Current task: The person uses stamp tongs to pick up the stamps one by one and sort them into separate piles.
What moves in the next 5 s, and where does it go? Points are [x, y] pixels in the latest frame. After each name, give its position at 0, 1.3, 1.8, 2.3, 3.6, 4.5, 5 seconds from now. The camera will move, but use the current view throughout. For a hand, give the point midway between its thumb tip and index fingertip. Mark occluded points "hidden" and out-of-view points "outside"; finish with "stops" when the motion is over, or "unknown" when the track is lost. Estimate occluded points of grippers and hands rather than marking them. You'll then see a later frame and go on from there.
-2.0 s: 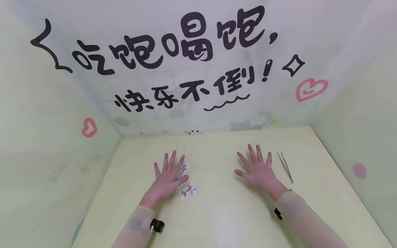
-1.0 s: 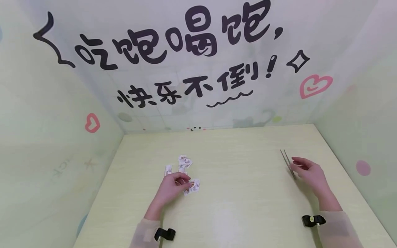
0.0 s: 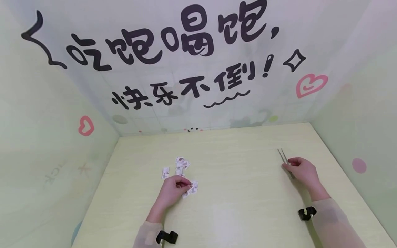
metal stamp tongs: [285, 162] [277, 156] [248, 164] [211, 185] [204, 189] stops
right hand: [279, 163] [272, 161] [244, 167] [208, 186] [199, 192] stops

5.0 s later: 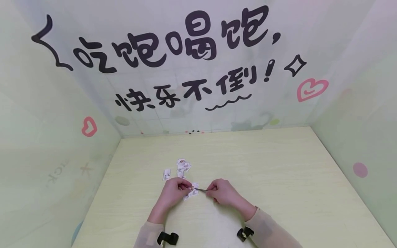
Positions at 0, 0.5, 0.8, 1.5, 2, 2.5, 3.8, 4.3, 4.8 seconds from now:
metal stamp tongs: [205, 190] [207, 189] [213, 187] [236, 184] [235, 184] [235, 185] [236, 188] stops
white stamp with reddish picture: [192, 192] [194, 190] [200, 188] [223, 188] stops
left hand: [185, 188] [186, 185] [190, 183] [217, 187] stops
right hand: [200, 193] [202, 191] [211, 188] [234, 184] [233, 184] [232, 187] stops

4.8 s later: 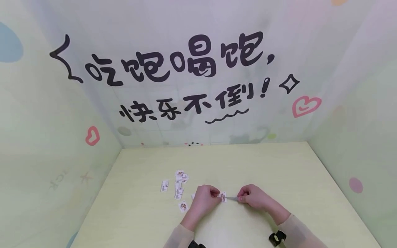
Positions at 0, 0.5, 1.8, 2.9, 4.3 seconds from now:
metal stamp tongs: [234, 199] [236, 192] [238, 171] [238, 171] [243, 170]
white stamp with reddish picture: [223, 197] [224, 190] [227, 169] stops
left hand: [214, 196] [215, 191] [215, 170] [219, 170] [219, 168]
right hand: [231, 199] [232, 193] [233, 171] [233, 171] [238, 171]

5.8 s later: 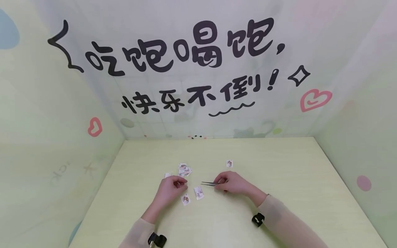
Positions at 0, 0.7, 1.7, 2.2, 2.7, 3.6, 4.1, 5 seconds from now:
metal stamp tongs: [212, 184] [199, 194] [198, 196] [198, 196] [201, 194] [237, 186] stops
white stamp with reddish picture: [186, 200] [186, 200] [186, 201] [186, 200] [189, 197] [224, 189] stops
left hand: [181, 185] [178, 199] [178, 199] [178, 199] [179, 195] [214, 188] [218, 189] [218, 190]
right hand: [208, 186] [196, 195] [195, 198] [195, 197] [199, 195] [234, 187] stops

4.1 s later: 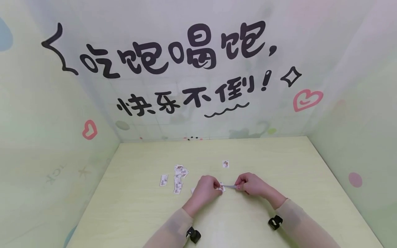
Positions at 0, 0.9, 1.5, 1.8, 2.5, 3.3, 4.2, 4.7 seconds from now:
metal stamp tongs: [233, 187] [233, 189] [232, 185] [234, 181] [239, 173] [241, 168] stops
white stamp with reddish picture: [221, 188] [221, 189] [221, 183] [223, 177] [228, 171] [230, 166] stops
left hand: [215, 190] [214, 190] [211, 184] [205, 184] [197, 187] [196, 187] [193, 187] [185, 188]
right hand: [229, 187] [229, 189] [229, 186] [230, 182] [234, 174] [236, 170] stops

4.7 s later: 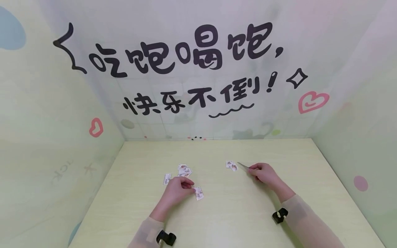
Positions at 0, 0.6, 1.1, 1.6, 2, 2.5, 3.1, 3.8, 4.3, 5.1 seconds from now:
metal stamp tongs: [247, 167] [222, 170] [202, 171] [200, 175] [199, 175] [199, 175] [199, 175] [208, 175] stops
white stamp with reddish picture: [188, 171] [188, 171] [188, 171] [188, 171] [187, 171] [188, 172] [188, 172] [197, 173] stops
left hand: [188, 188] [176, 177] [176, 170] [181, 173] [181, 174] [181, 174] [181, 173] [186, 173] [190, 175] [191, 174]
right hand: [241, 170] [218, 172] [197, 173] [195, 177] [194, 177] [194, 177] [194, 177] [203, 177] stops

